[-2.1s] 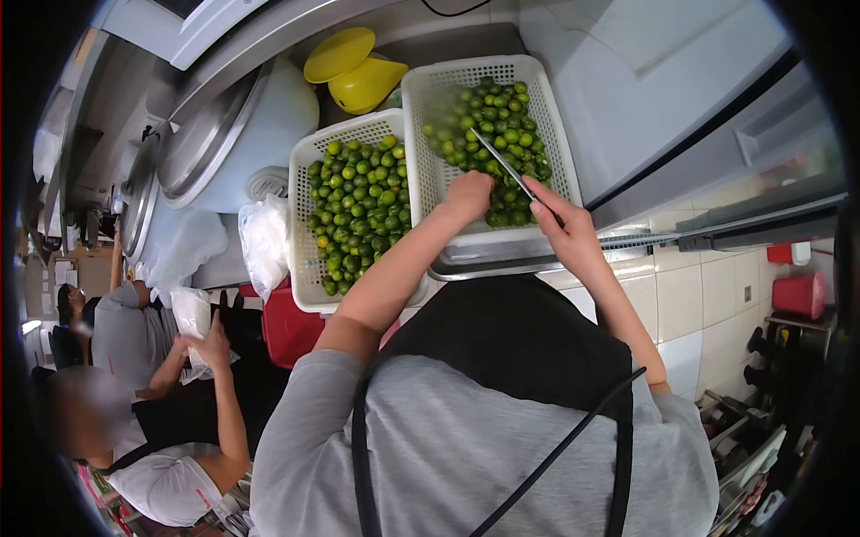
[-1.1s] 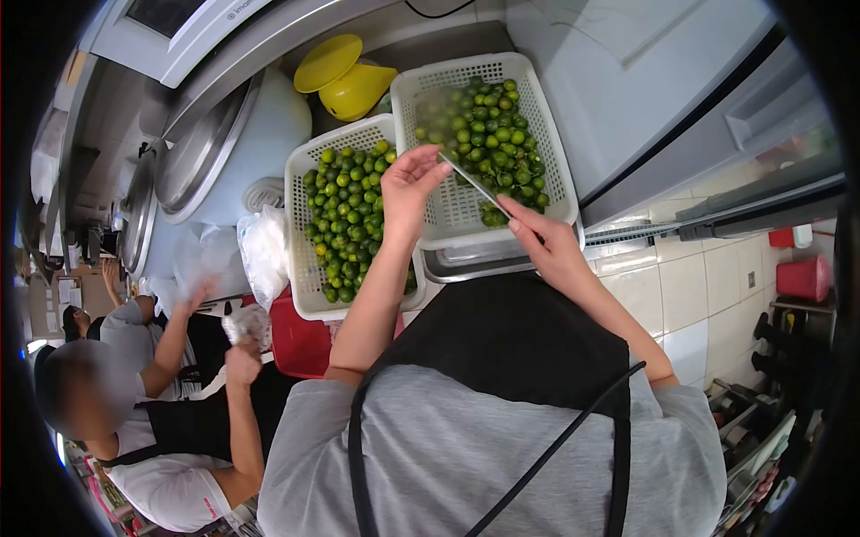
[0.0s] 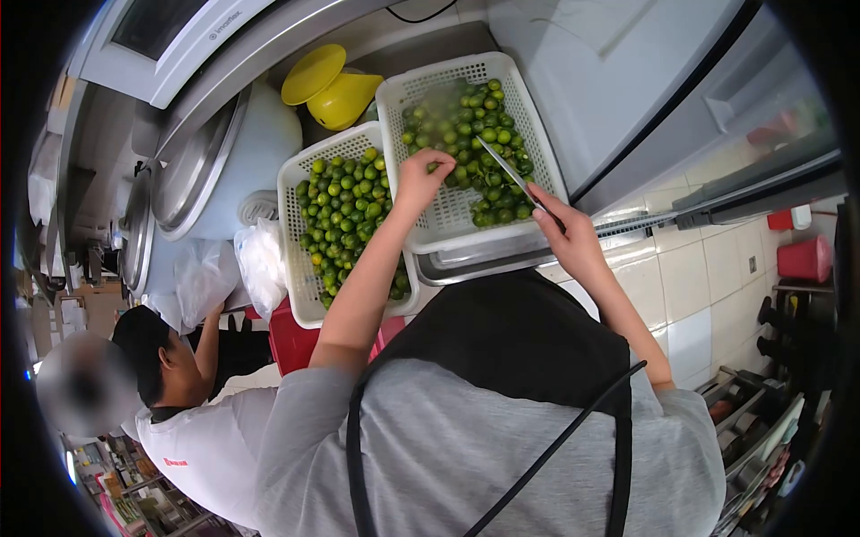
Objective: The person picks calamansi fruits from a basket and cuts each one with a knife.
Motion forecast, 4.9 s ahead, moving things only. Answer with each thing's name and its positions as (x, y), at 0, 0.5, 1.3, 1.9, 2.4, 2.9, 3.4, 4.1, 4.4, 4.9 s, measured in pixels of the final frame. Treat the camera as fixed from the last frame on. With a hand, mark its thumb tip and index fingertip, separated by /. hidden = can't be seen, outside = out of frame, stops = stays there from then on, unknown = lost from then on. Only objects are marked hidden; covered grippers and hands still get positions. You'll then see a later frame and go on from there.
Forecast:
knife with dark handle: (519, 181) (496, 182) (475, 196) (476, 195) (472, 201) (502, 175) (475, 181) (475, 179) (461, 176) (504, 179)
green calamansi fruit: (433, 166) (427, 170) (415, 178) (415, 173) (388, 173) hidden hidden hidden hidden hidden
dark green calamansi fruit: hidden hidden (456, 203) (456, 203) (456, 203) (460, 202) (431, 158) (431, 162) (437, 166) hidden
left hand: (452, 173)/(449, 163) (439, 181)/(443, 181) (432, 174)/(431, 161) (433, 168)/(431, 159) (374, 174)/(379, 165) (448, 205)/(449, 193) (435, 163)/(437, 147) (432, 164)/(428, 152) (438, 168)/(433, 156) (416, 143)/(428, 140)
right hand: (538, 213)/(534, 187) (515, 212)/(511, 183) (499, 221)/(491, 201) (501, 223)/(493, 200) (498, 225)/(491, 203) (517, 202)/(508, 182) (499, 209)/(490, 185) (497, 204)/(491, 181) (486, 207)/(478, 182) (529, 209)/(523, 185)

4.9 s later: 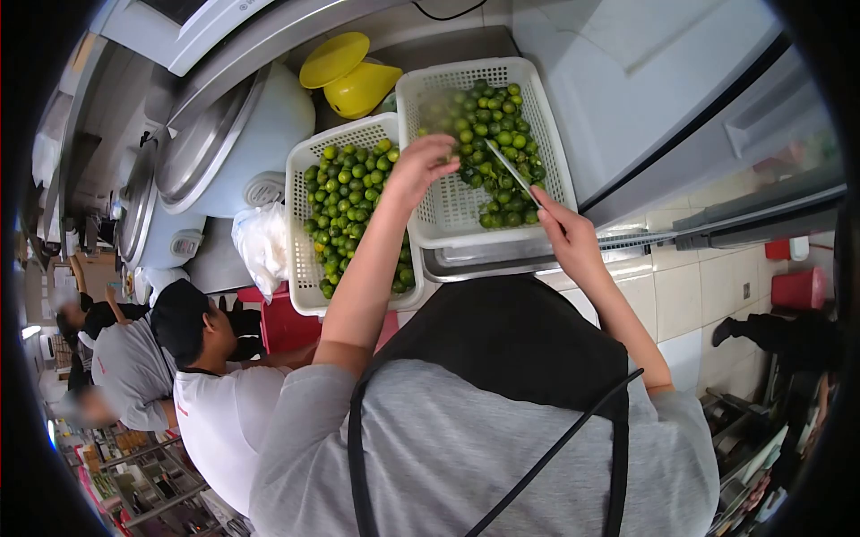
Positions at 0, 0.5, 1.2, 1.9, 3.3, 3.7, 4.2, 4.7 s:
knife with dark handle: (520, 181) (529, 179) (504, 181) (486, 187) (555, 172) (556, 176) (545, 170) (509, 180)
green calamansi fruit: hidden (456, 164) (433, 164) (428, 161) (372, 193) hidden hidden hidden
left hand: (436, 137)/(447, 135) (479, 176)/(475, 164) (455, 165)/(451, 147) (449, 160)/(443, 144) (398, 204)/(392, 181) (512, 209)/(522, 190) (466, 151)/(474, 142) (462, 166)/(465, 150)
right hand: (542, 213)/(538, 189) (547, 213)/(544, 188) (518, 207)/(511, 187) (508, 218)/(501, 191) (563, 202)/(563, 177) (560, 200)/(563, 172) (553, 200)/(556, 171) (530, 213)/(524, 193)

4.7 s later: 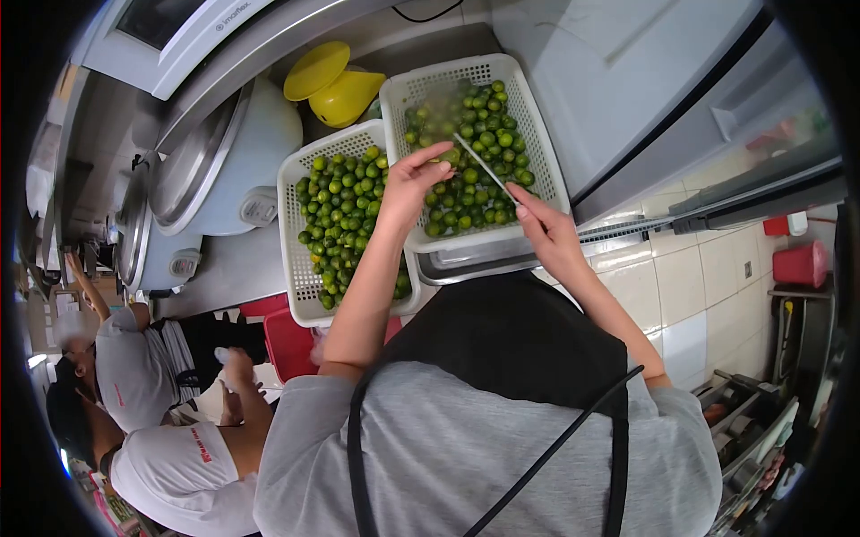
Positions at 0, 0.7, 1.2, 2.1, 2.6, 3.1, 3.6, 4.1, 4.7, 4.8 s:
knife with dark handle: (496, 179) (482, 175) (473, 177) (504, 183) (491, 176) (479, 176) (505, 174) stops
green calamansi fruit: hidden hidden hidden (454, 162) (475, 175) (462, 168) hidden hidden hidden hidden
left hand: (449, 168)/(451, 151) (446, 168)/(441, 153) (446, 165)/(446, 156) (448, 166)/(452, 150) (467, 176)/(468, 165) (462, 172)/(459, 161) (450, 194)/(443, 195) (440, 223)/(439, 220) (449, 232)/(450, 219) (444, 229)/(445, 217)
right hand: (520, 210)/(512, 191) (507, 201)/(500, 177) (498, 203)/(491, 181) (527, 216)/(520, 194) (513, 208)/(507, 183) (504, 205)/(496, 183) (533, 206)/(523, 183) stops

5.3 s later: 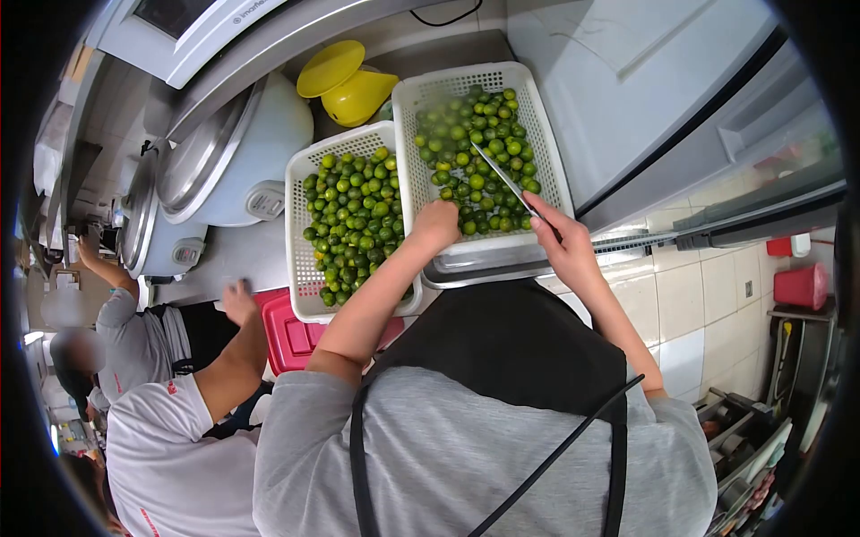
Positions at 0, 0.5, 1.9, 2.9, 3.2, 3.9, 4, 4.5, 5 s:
knife with dark handle: (513, 188) (504, 192) (488, 204) (499, 197) (499, 195) (482, 191) (485, 193) (520, 194) (512, 192)
green calamansi fruit: hidden (458, 176) (437, 168) hidden hidden hidden hidden hidden hidden
left hand: (458, 236)/(446, 220) (456, 186)/(458, 166) (425, 170)/(427, 162) (457, 174)/(455, 155) (446, 172)/(446, 154) (464, 184)/(462, 173) (456, 177)/(456, 169) (481, 188)/(466, 180) (461, 179)/(461, 156)
right hand: (534, 222)/(530, 198) (526, 227)/(520, 204) (508, 228)/(502, 205) (525, 231)/(518, 205) (522, 229)/(515, 204) (506, 219)/(500, 195) (509, 221)/(502, 197) (539, 224)/(535, 200) (532, 226)/(527, 204)

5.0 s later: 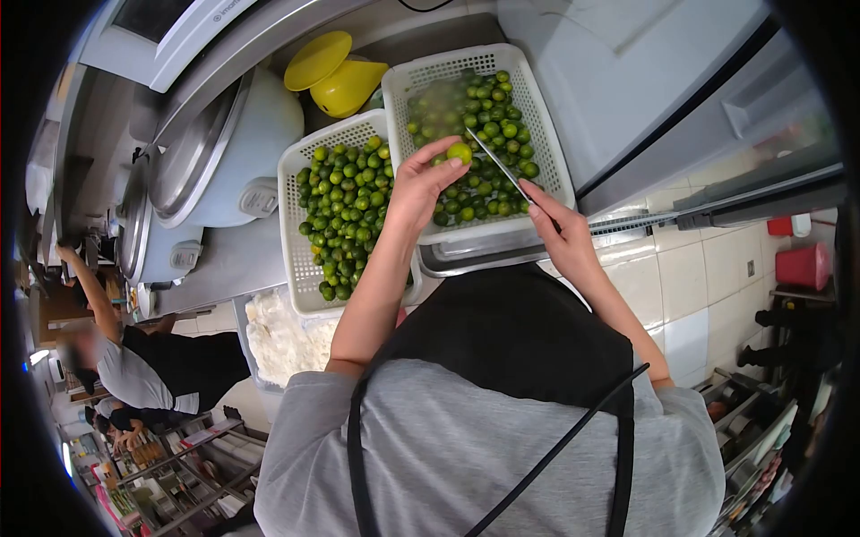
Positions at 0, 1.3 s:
knife with dark handle: (509, 175) (526, 180)
left hand: (456, 164)/(455, 139) (472, 168)/(473, 154)

